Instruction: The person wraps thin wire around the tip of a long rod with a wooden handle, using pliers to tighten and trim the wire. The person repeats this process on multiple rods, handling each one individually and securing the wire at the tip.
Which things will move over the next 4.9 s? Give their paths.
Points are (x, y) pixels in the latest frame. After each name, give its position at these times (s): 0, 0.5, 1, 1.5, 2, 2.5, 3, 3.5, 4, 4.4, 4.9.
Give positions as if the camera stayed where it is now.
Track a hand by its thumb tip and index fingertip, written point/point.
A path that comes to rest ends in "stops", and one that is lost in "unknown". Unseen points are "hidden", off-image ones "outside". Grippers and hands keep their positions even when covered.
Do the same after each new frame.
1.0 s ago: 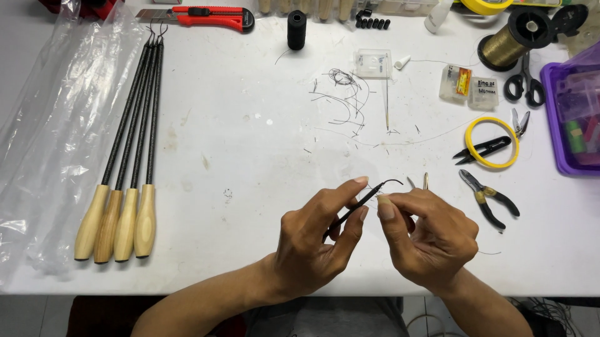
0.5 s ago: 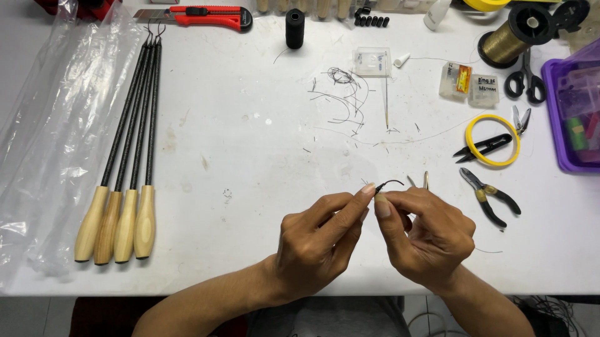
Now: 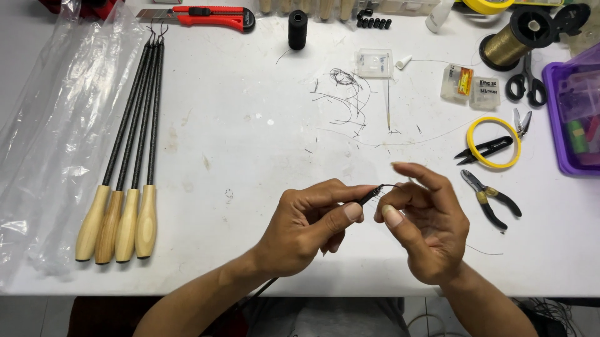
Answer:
black rod with curved tip: (364, 199) (375, 210) (388, 200) (381, 204) (385, 202) (386, 199) (387, 198) (386, 200) stops
thin wire strand: (382, 195) (384, 189) (387, 192) (397, 203) (399, 205) (393, 201) (388, 203) stops
left hand: (356, 210)/(373, 187) (363, 219)/(384, 205) (383, 209)/(382, 208) (372, 201)/(373, 197) (373, 203)/(374, 200) (374, 203)/(376, 199) (378, 201)/(374, 198) (375, 202)/(372, 200) (375, 205)/(373, 203) (374, 206)/(372, 205) (373, 205)/(370, 198)
right hand: (392, 211)/(399, 171) (391, 208)/(391, 193) (392, 205)/(392, 193) (416, 212)/(433, 202) (416, 212)/(426, 206) (401, 208)/(401, 200) (399, 209)/(397, 207) (398, 211)/(397, 203) (398, 212)/(396, 206) (394, 213)/(391, 209) (392, 210)/(390, 205)

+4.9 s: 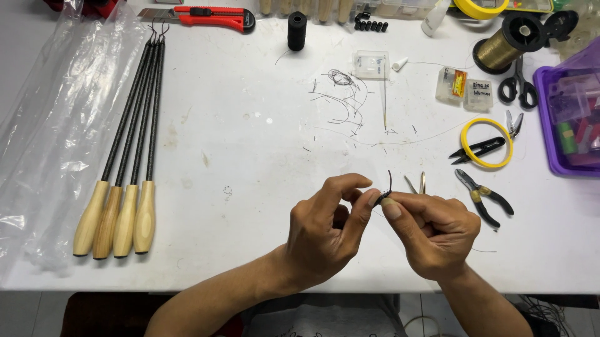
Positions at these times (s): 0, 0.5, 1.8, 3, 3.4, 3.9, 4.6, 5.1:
black rod with curved tip: (382, 198) (385, 191) (365, 193) (364, 194) (367, 194) stops
left hand: (371, 198)/(368, 192) (373, 203)/(376, 189) (359, 204)/(367, 193) (362, 206)/(369, 193) (361, 204)/(371, 195) (364, 207)/(364, 208) (367, 208)/(370, 204) (360, 201)/(377, 197)
right hand: (390, 205)/(387, 201) (389, 200)/(387, 195) (405, 201)/(404, 200) (403, 201)/(402, 201) (402, 201)/(402, 202) (399, 204)/(398, 205) stops

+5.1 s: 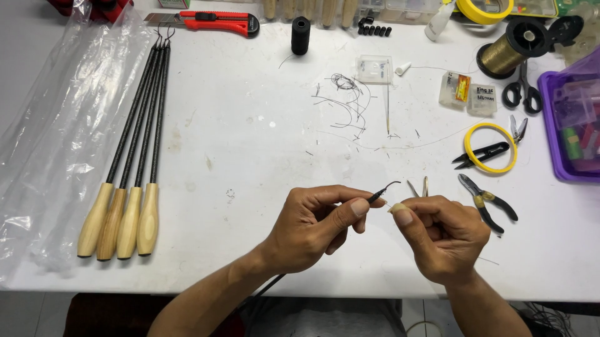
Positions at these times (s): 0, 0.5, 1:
left hand: (363, 207)/(380, 202) (367, 210)/(375, 210) (377, 212)/(379, 211)

